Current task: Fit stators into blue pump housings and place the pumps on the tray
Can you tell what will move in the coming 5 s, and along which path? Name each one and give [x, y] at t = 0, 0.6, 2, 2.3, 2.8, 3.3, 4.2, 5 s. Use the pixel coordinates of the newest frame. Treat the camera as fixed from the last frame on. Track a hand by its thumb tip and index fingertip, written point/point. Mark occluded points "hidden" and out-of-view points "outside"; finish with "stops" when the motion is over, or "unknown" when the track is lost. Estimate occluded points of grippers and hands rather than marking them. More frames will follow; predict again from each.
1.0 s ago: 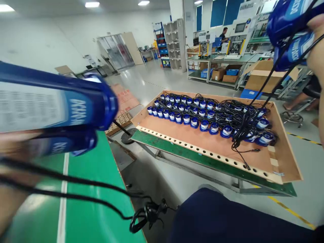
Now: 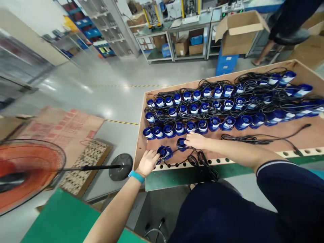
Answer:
pair of blue pumps with black cords: [164, 153] [161, 150] [159, 151] [158, 150] [154, 153] stops
pair of blue pumps with black cords: [183, 144] [179, 145] [179, 145] [179, 145] [179, 145] [179, 145] [193, 142] [192, 149]
bundle of black power cords: [202, 165] [202, 162] [163, 107] [161, 106] [156, 144] stops
bundle of black power cords: [253, 140] [253, 140] [253, 140] [253, 140] [253, 140] [253, 140] [249, 142] [246, 145]
left hand: [158, 157]/[160, 156] [156, 154]/[157, 144] [162, 151]/[149, 145] [170, 152]/[165, 143] [164, 156]/[163, 148] [164, 153]/[159, 144] [183, 154]/[184, 142] [185, 158]/[182, 145]
right hand: [186, 144]/[186, 142] [201, 175]/[210, 163] [143, 113]/[153, 112] [156, 118]/[157, 116] [159, 142]/[158, 141] [161, 143]/[161, 142] [241, 151]/[240, 144] [244, 153]/[239, 140]

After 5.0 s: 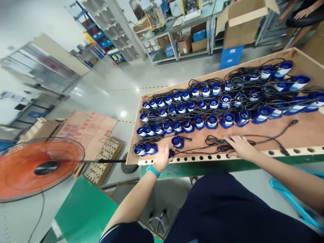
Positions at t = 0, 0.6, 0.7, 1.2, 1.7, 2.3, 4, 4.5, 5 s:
pair of blue pumps with black cords: [174, 147] [171, 143] [169, 143] [163, 143] [159, 146] [153, 151] hidden hidden hidden
bundle of black power cords: [227, 144] [203, 164] [187, 163] [129, 144] [100, 137] [135, 140] hidden hidden hidden
left hand: [170, 156]/[168, 144] [172, 150]/[174, 139] [174, 152]/[172, 140] [169, 146]/[161, 136] [177, 141]/[172, 136] [170, 156]/[160, 148] unknown
right hand: [228, 152]/[224, 139] [220, 172]/[222, 170] [207, 161]/[210, 162] [182, 144]/[182, 139] [163, 136]/[165, 129] [156, 142]/[159, 135] [281, 233]/[284, 229] outside unknown

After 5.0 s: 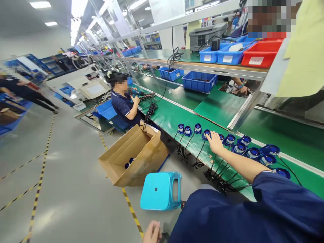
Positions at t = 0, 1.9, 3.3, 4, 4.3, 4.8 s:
pair of blue pumps with black cords: [184, 130] [157, 152] hidden hidden hidden hidden
pair of blue pumps with black cords: [202, 132] [197, 129] [108, 204] hidden hidden hidden
bundle of black power cords: hidden hidden [146, 224] hidden outside hidden
left hand: [160, 210]/[158, 220] [155, 157]/[156, 158] unknown
right hand: [213, 143]/[207, 134] [198, 133]/[201, 134] [124, 194]/[124, 191] unknown

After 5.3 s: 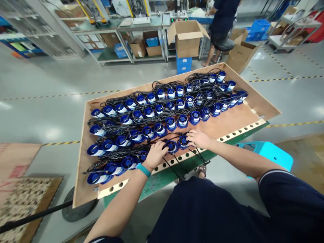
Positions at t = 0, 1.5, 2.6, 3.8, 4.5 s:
pair of blue pumps with black cords: [168, 147] [164, 148] [164, 147] [161, 149] [158, 149]
bundle of black power cords: hidden [185, 178] [224, 145] [159, 134] [164, 131]
left hand: [166, 152]/[168, 149] [193, 180]/[196, 176] [189, 165]/[179, 152] [181, 143]/[170, 136] [182, 142]/[168, 133]
right hand: [187, 144]/[187, 141] [203, 186]/[201, 180] [223, 141]/[215, 151] [173, 137]/[171, 138] [176, 134]/[178, 131]

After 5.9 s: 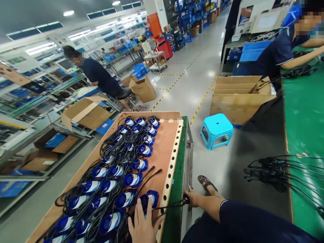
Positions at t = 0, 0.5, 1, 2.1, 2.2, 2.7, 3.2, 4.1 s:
pair of blue pumps with black cords: [148, 204] [147, 203] [143, 205] [142, 214] [142, 214] [137, 216] [137, 201] [141, 204]
bundle of black power cords: [186, 199] [193, 205] [205, 215] outside outside [107, 240] [114, 229] [114, 229]
left hand: [157, 213]/[151, 198] [152, 211]/[150, 197] [151, 208]/[150, 195] [163, 187]/[146, 191] [162, 187]/[145, 192] [158, 191]/[145, 195] [154, 192]/[129, 197] [149, 197]/[135, 199]

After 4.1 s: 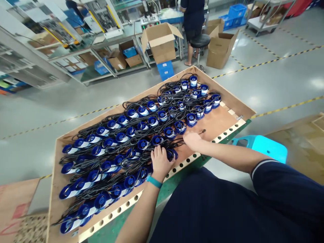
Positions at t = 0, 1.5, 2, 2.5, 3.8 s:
right hand: [189, 140]/[186, 138] outside outside outside outside

